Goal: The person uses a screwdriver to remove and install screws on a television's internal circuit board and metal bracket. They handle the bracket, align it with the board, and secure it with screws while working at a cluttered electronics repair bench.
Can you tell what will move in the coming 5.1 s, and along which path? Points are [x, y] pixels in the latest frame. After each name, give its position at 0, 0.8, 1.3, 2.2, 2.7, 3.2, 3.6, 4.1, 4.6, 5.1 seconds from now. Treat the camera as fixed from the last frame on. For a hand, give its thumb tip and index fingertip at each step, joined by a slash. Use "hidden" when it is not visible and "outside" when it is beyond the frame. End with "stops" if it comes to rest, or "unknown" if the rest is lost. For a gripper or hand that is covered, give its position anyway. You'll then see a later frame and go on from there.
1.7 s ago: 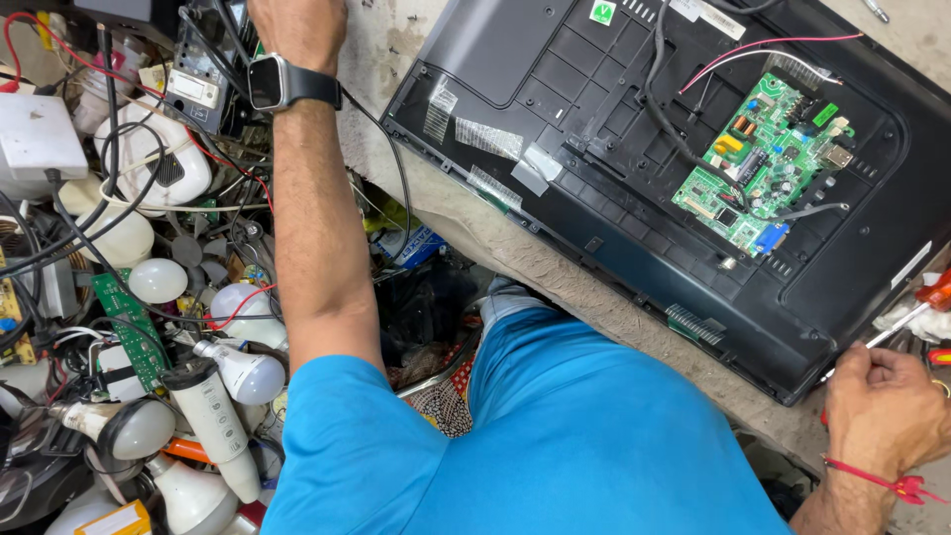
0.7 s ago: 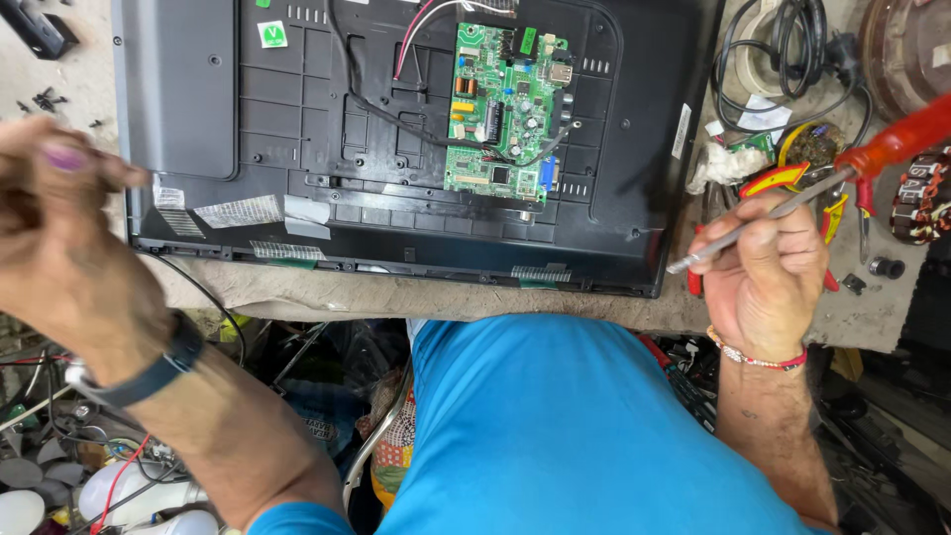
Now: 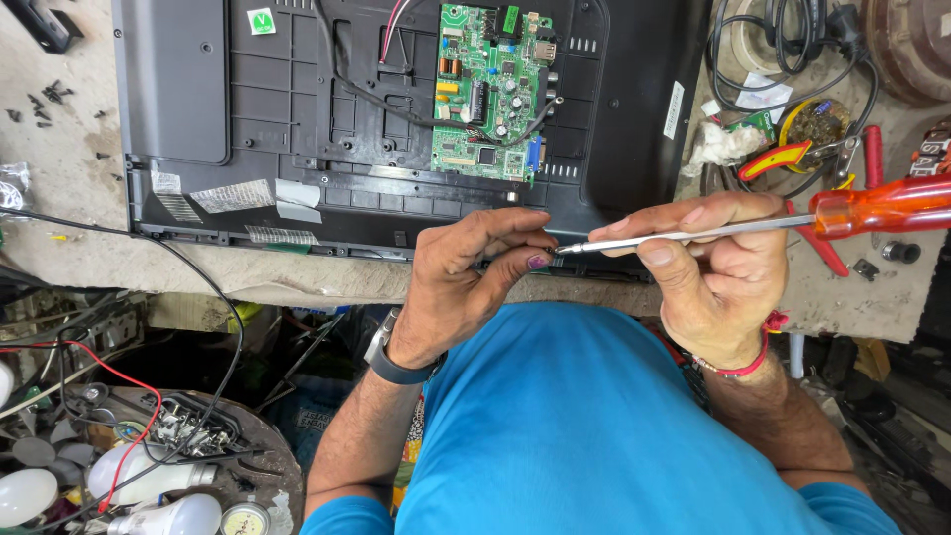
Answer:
red-handled screwdriver: [810, 218] [871, 195] [886, 197] [807, 151] [722, 163] [678, 174] [633, 155] [668, 144] [653, 184] [749, 214]
small screw: [556, 251] [618, 203] [628, 195] [574, 166] [552, 168] [530, 176] [528, 172] [540, 178] [529, 205] [548, 225]
left hand: [538, 256]/[540, 216] [547, 169]/[543, 104] [550, 136]/[552, 119] [495, 160]/[521, 141] [505, 145]/[500, 148] [496, 148]/[499, 142] [491, 148]/[496, 143] [494, 144]/[503, 141] [517, 142]/[515, 124] [540, 245]/[540, 197]
right hand: [654, 245]/[695, 225] [724, 200]/[752, 194] [739, 192]/[765, 186] [655, 160]/[699, 146] [600, 167]/[628, 157] [572, 175]/[582, 170] [553, 174]/[557, 164] [578, 176]/[585, 170] [569, 205]/[583, 193] [620, 227]/[649, 206]

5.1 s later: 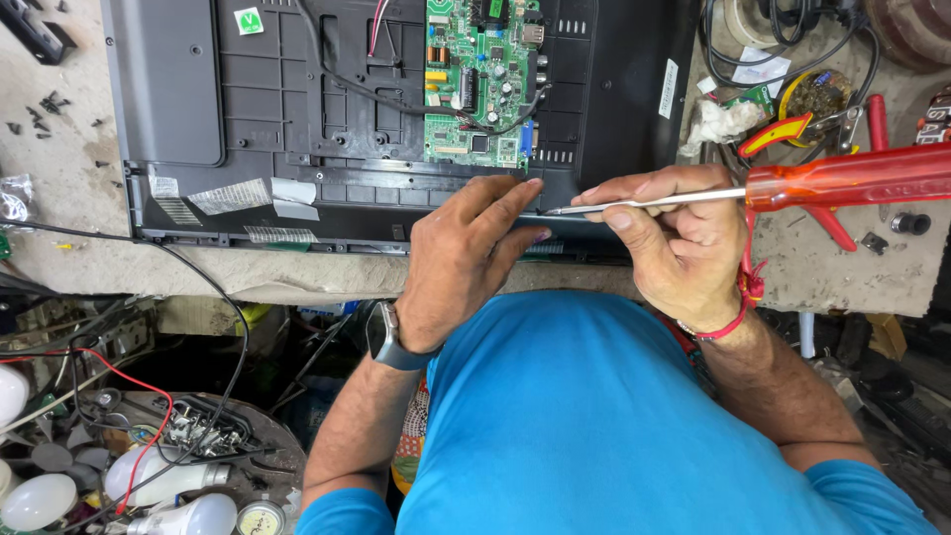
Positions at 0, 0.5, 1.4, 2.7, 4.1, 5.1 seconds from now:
red-handled screwdriver: [750, 190] [752, 194] [852, 158] [704, 162] [612, 109] [607, 115]
black sleeved cable with ground lead: [343, 83] [343, 83] [343, 83] [339, 74] [352, 52] [343, 49]
small screw: [544, 213] [546, 217] [592, 180] [535, 163] [520, 163] hidden
left hand: [536, 233]/[534, 184] [532, 225]/[541, 210] [537, 172]/[525, 103] [504, 157]/[483, 160] [504, 144]/[492, 145] [501, 143]/[488, 147]
right hand: [618, 211]/[646, 187] [621, 219]/[650, 195] [690, 174]/[729, 153] [585, 163]/[610, 145] [542, 155]/[550, 139] [539, 166]/[555, 138]

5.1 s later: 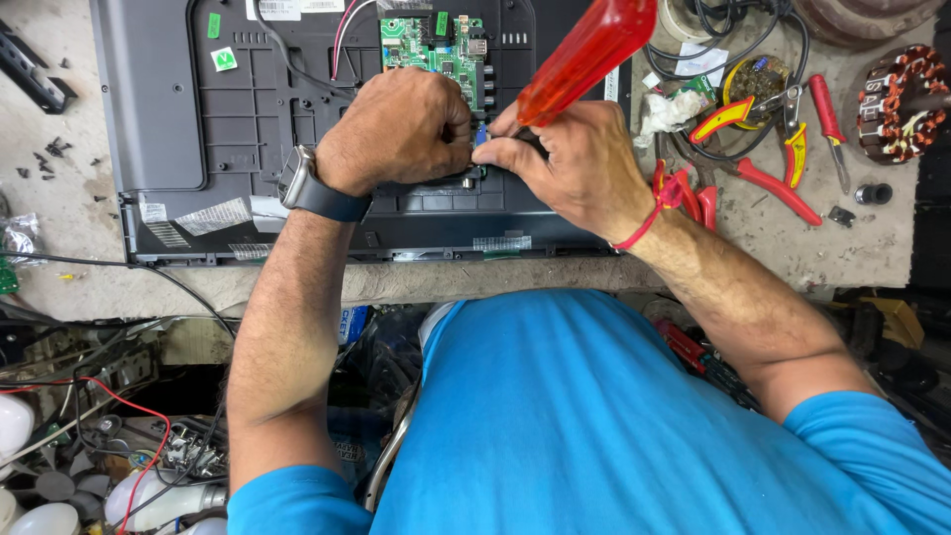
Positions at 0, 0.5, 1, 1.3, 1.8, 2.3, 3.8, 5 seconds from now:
red-handled screwdriver: [542, 104] [580, 115] [562, 117] [536, 134] [534, 130] [689, 15] [580, 37] [597, 118]
black sleeved cable with ground lead: [306, 76] [306, 78] [306, 76] [305, 76] [312, 79] [291, 98] stops
left hand: [461, 147]/[449, 152] [453, 150]/[449, 152] [455, 154]/[453, 150] [460, 155]/[451, 150] [465, 156]/[452, 149] [429, 75]/[412, 46] [351, 90]/[314, 45] [36, 190]/[34, 198]
right hand: [487, 157]/[499, 131] [506, 153]/[517, 147] [498, 152]/[510, 148] [493, 168]/[489, 156] [476, 164]/[485, 149] [608, 61]/[600, 45] [576, 56]/[563, 62] [585, 130]/[585, 162]

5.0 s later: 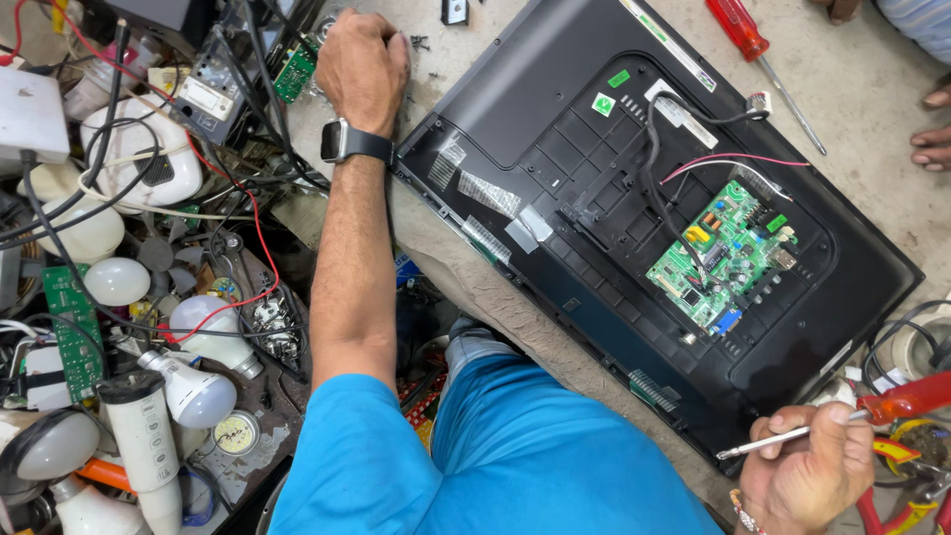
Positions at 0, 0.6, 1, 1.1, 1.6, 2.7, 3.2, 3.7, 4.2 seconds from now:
red-handled screwdriver: [865, 412] [905, 443] outside outside outside outside outside outside outside
small screw: hidden hidden hidden [775, 389] [791, 409] [850, 279] [850, 246] [806, 178] [791, 173]
left hand: [400, 35]/[391, 37] [419, 18]/[416, 14] [698, 309]/[693, 277] [756, 381]/[758, 345] [771, 404]/[787, 368] [739, 274]/[757, 218] [739, 266]/[755, 215] [742, 261]/[751, 213] [744, 257]/[752, 209]
right hand: [846, 409]/[812, 423] [885, 450]/[854, 448] [943, 486]/outside outside [940, 486]/outside outside outside [862, 208]/[908, 202] [846, 199]/[885, 192]

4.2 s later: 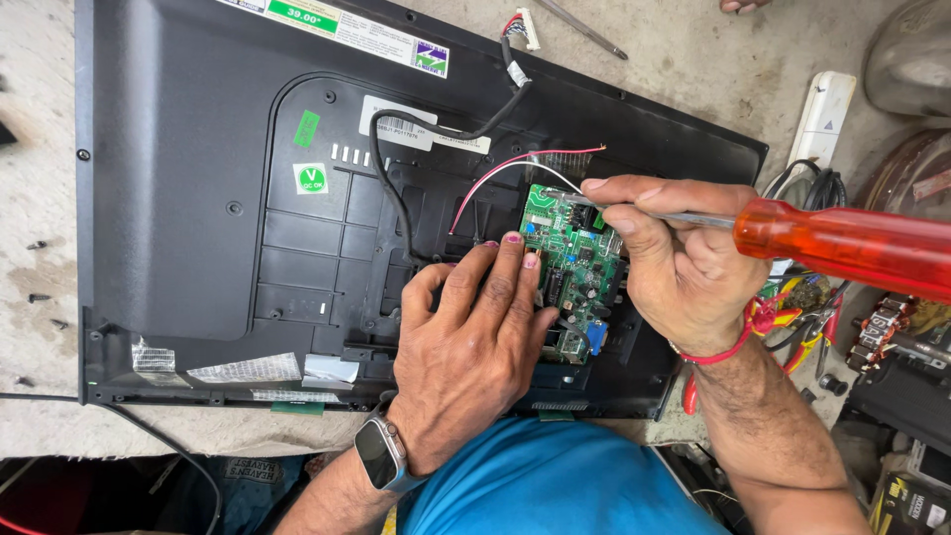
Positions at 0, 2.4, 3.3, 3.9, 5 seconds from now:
red-handled screwdriver: [743, 227] [622, 45] [727, 173] [691, 174] [568, 224]
black metal bracket: hidden hidden [270, 346] [319, 325] [336, 422]
left hand: [547, 312]/[527, 252] outside [307, 466]/[281, 381] [338, 432]/[314, 363] outside/[338, 483]
right hand: [616, 205]/[651, 195] [614, 78]/[618, 76] [624, 215]/[642, 203] [564, 226]/[589, 215] [590, 238]/[586, 243]

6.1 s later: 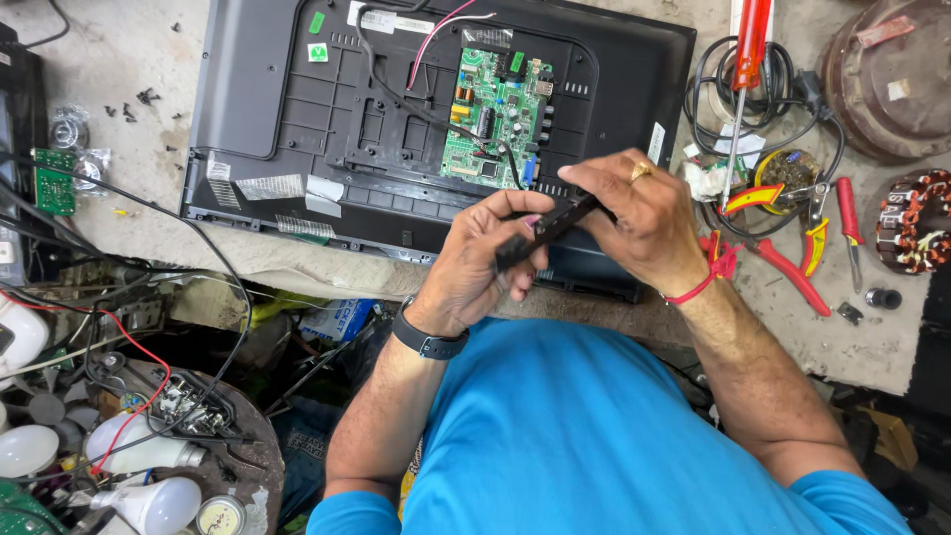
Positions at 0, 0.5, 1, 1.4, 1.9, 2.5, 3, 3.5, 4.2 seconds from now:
black metal bracket: [547, 229] [545, 179] [551, 133] [555, 126] [583, 103] [560, 115] [607, 147] [582, 135] [553, 123]
left hand: [525, 221]/[550, 202] [542, 134]/[536, 156] [549, 93]/[538, 110] [555, 84]/[541, 97] [573, 156]/[554, 137] [557, 185]/[550, 156] [592, 234]/[590, 218] [560, 160]/[544, 144] [559, 169]/[544, 154]
right hand: [565, 208]/[562, 159] [515, 259]/[570, 172] [529, 235]/[572, 163] [540, 197]/[561, 165] [584, 151]/[586, 125] [571, 86]/[577, 50] [631, 89]/[623, 80] [585, 206]/[594, 197] [540, 169]/[568, 67]

